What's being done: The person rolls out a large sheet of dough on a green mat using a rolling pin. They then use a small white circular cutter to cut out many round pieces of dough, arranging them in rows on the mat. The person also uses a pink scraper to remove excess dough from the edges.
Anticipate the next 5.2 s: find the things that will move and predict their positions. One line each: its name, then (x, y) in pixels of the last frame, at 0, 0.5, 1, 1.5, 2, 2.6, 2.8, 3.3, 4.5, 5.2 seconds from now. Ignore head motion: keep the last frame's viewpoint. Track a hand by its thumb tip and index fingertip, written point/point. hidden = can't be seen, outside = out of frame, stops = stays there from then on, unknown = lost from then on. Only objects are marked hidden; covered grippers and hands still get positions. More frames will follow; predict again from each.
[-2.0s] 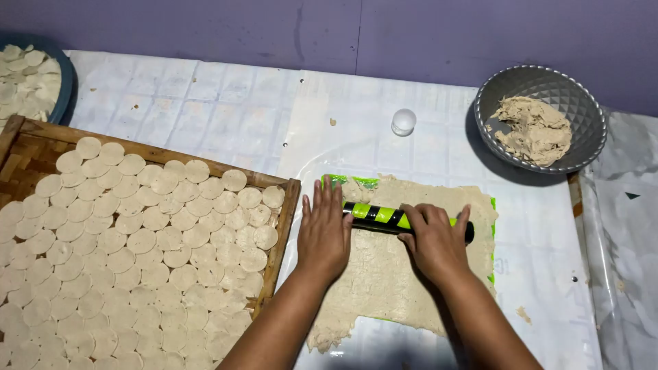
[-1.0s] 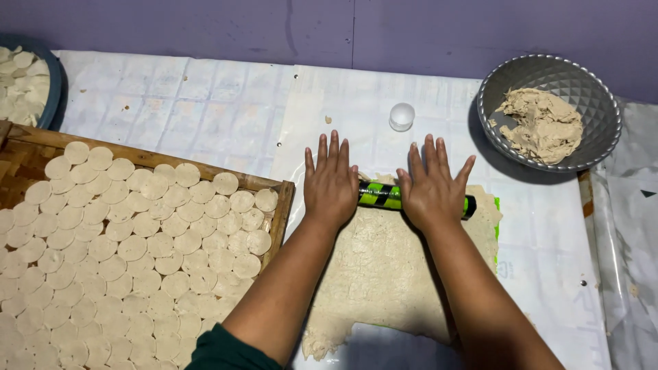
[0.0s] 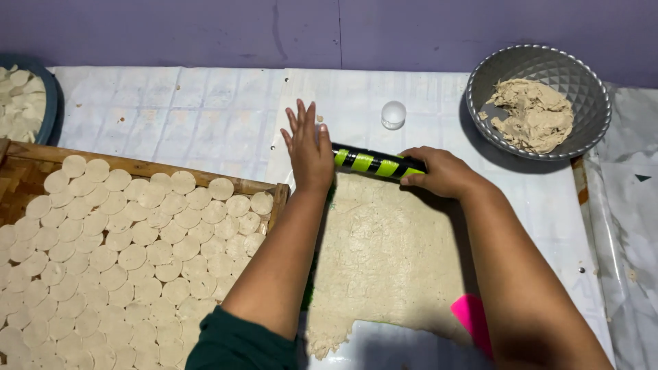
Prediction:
green and black striped rolling pin: (378, 164) (399, 227) (389, 180) (385, 170) (396, 222) (390, 197) (389, 195) (391, 211) (383, 171) (388, 307)
left hand: (325, 126)/(314, 102) (348, 228)/(334, 195) (341, 145)/(329, 124) (333, 113)/(319, 99) (330, 216)/(320, 182) (344, 157)/(331, 134) (344, 155)/(330, 129) (343, 179)/(330, 153) (268, 182)/(264, 153) (337, 261)/(325, 222)
right hand: (405, 184)/(402, 156) (394, 242)/(397, 208) (385, 144)/(389, 126) (379, 183)/(388, 161) (396, 240)/(396, 204) (393, 163)/(401, 145) (392, 160)/(406, 137) (388, 195)/(413, 169) (405, 203)/(414, 172) (393, 278)/(395, 246)

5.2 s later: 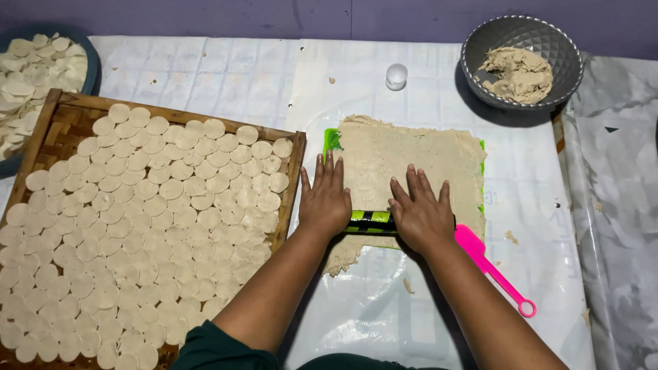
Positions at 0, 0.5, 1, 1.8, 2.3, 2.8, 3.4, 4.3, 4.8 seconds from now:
green and black striped rolling pin: (389, 222) (392, 244) (483, 192) (540, 210) stops
pink plastic scraper: (490, 268) (490, 268) (490, 268) (494, 253) (373, 230) (437, 237) (545, 281) (445, 285) (450, 279)
small strip of dough: hidden hidden hidden (340, 261) (340, 261) (340, 261) (340, 261) (346, 257) (331, 210)
left hand: (346, 189)/(337, 157) (353, 241)/(341, 209) (356, 259)/(343, 223) (351, 266)/(352, 249) (350, 265)/(350, 249) (350, 265)/(352, 247) (352, 266)/(351, 248) (338, 254)/(339, 246) (327, 206)/(326, 199)
right hand: (393, 203)/(394, 180) (392, 257)/(403, 221) (489, 239)/(519, 214) (478, 244)/(492, 242) (354, 239)/(351, 235) (407, 244)/(410, 242) (512, 264)/(520, 258) (427, 272)/(437, 276) (434, 265)/(447, 275)

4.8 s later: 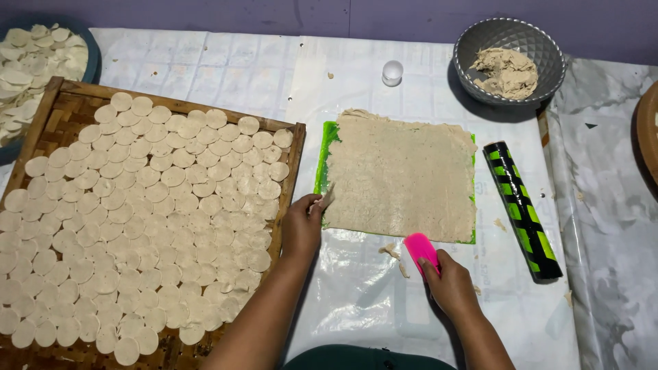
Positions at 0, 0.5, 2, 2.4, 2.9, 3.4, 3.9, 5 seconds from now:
pink plastic scraper: (437, 273) (435, 273) (382, 119) (403, 119) (495, 120) (510, 137) (500, 117) (455, 118)
small strip of dough: (324, 201) (316, 181) hidden hidden hidden hidden hidden hidden
left hand: (318, 203)/(317, 197) (315, 186)/(310, 181) (350, 208)/(324, 176) stops
right hand: (422, 260)/(434, 270) (421, 258)/(434, 269) (360, 123)/(364, 118) (386, 122)/(383, 121) (477, 124)/(469, 124) (498, 127)/(495, 123) (491, 118)/(484, 114) (439, 110)/(439, 99)

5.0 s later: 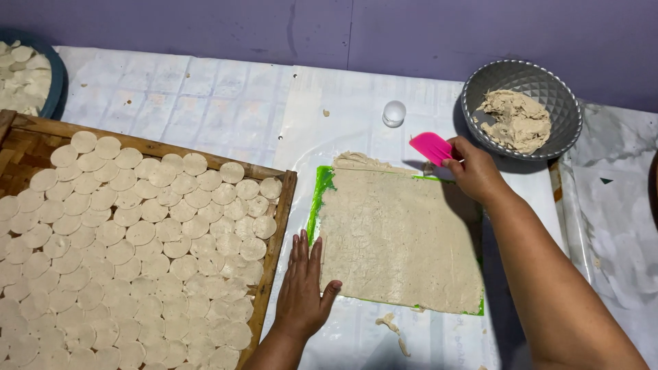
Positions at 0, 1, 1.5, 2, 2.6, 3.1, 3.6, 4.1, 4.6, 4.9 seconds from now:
green and black striped rolling pin: (510, 276) (510, 276) (510, 276) (510, 276) (510, 276) (548, 305) outside (383, 337) (385, 270) (386, 284)
pink plastic scraper: (461, 168) (474, 187) stops
long ragged strip of dough: (363, 161) (347, 159) (332, 182) (304, 235) (323, 257) stops
left hand: (342, 279)/(316, 237) (341, 280)/(314, 238) (312, 268)/(294, 236) (311, 268)/(298, 237) (304, 262)/(289, 232) (342, 255)/(322, 218) (295, 241)/(295, 211) (318, 267)/(309, 237) (332, 199)/(318, 168) (328, 218)/(314, 186)
right hand: (445, 161)/(445, 148) (361, 165)/(369, 161) (359, 177)/(360, 177) (321, 252)/(315, 240) (478, 255)/(484, 242) (523, 297)/(555, 283) (429, 313)/(436, 274) (375, 303)/(363, 272) (364, 220)/(370, 198) (359, 241)/(368, 215)

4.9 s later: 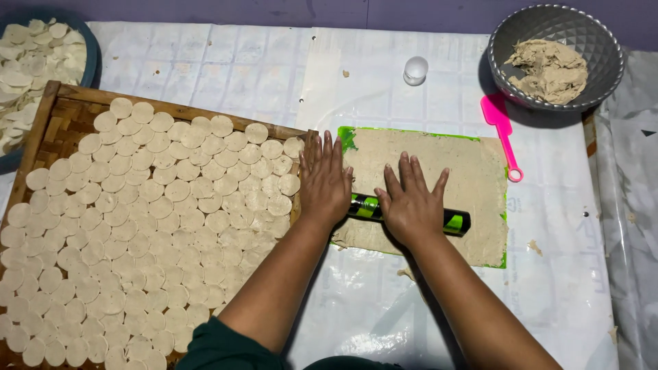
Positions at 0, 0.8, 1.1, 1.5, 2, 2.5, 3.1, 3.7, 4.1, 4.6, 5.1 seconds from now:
green and black striped rolling pin: (398, 212) (393, 241) (394, 264) (406, 229) (403, 185) (400, 167) (420, 152) (400, 168) (398, 146) (398, 138) (404, 159)
left hand: (348, 168)/(333, 138) (336, 200)/(326, 167) (336, 236)/(324, 203) (351, 216)/(342, 188) (350, 134)/(335, 106) (338, 90)/(327, 71) (304, 155)/(311, 128) (356, 146)/(346, 121) (351, 103)/(340, 80) (346, 70)/(338, 54) (351, 143)/(341, 117)
right hand: (379, 190)/(389, 166) (401, 211)/(406, 186) (384, 281)/(395, 239) (403, 242)/(405, 209) (382, 158)/(394, 134) (383, 153)/(387, 146) (410, 169)/(414, 133) (374, 164)/(388, 140) (378, 113)/(387, 98) (392, 153)/(392, 126) (399, 175)/(398, 147)

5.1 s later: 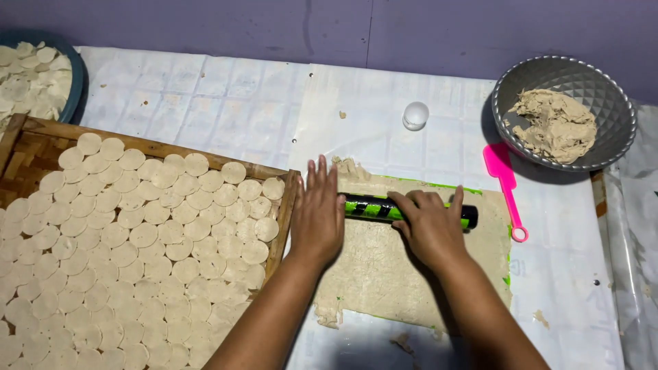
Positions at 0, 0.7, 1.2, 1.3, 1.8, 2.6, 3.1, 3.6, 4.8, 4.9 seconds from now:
green and black striped rolling pin: (399, 211) (391, 165) (389, 158) (391, 181) (391, 259) (389, 265) (389, 273) (384, 311) (398, 201) (397, 195)
left hand: (341, 194)/(331, 164) (343, 131)/(334, 103) (303, 131)/(297, 102) (295, 161)/(290, 131) (341, 247)/(332, 214) (335, 258)/(325, 225) (343, 225)/(330, 192) (330, 287)/(319, 252) (353, 205)/(341, 171) (355, 191)/(340, 162)
right hand: (394, 226)/(393, 195) (387, 122)/(402, 125) (398, 182)/(404, 155) (399, 204)/(404, 173) (384, 266)/(403, 229) (384, 270)/(397, 235) (408, 236)/(419, 208) (397, 304)/(407, 268) (405, 215)/(415, 185) (405, 198)/(420, 173)

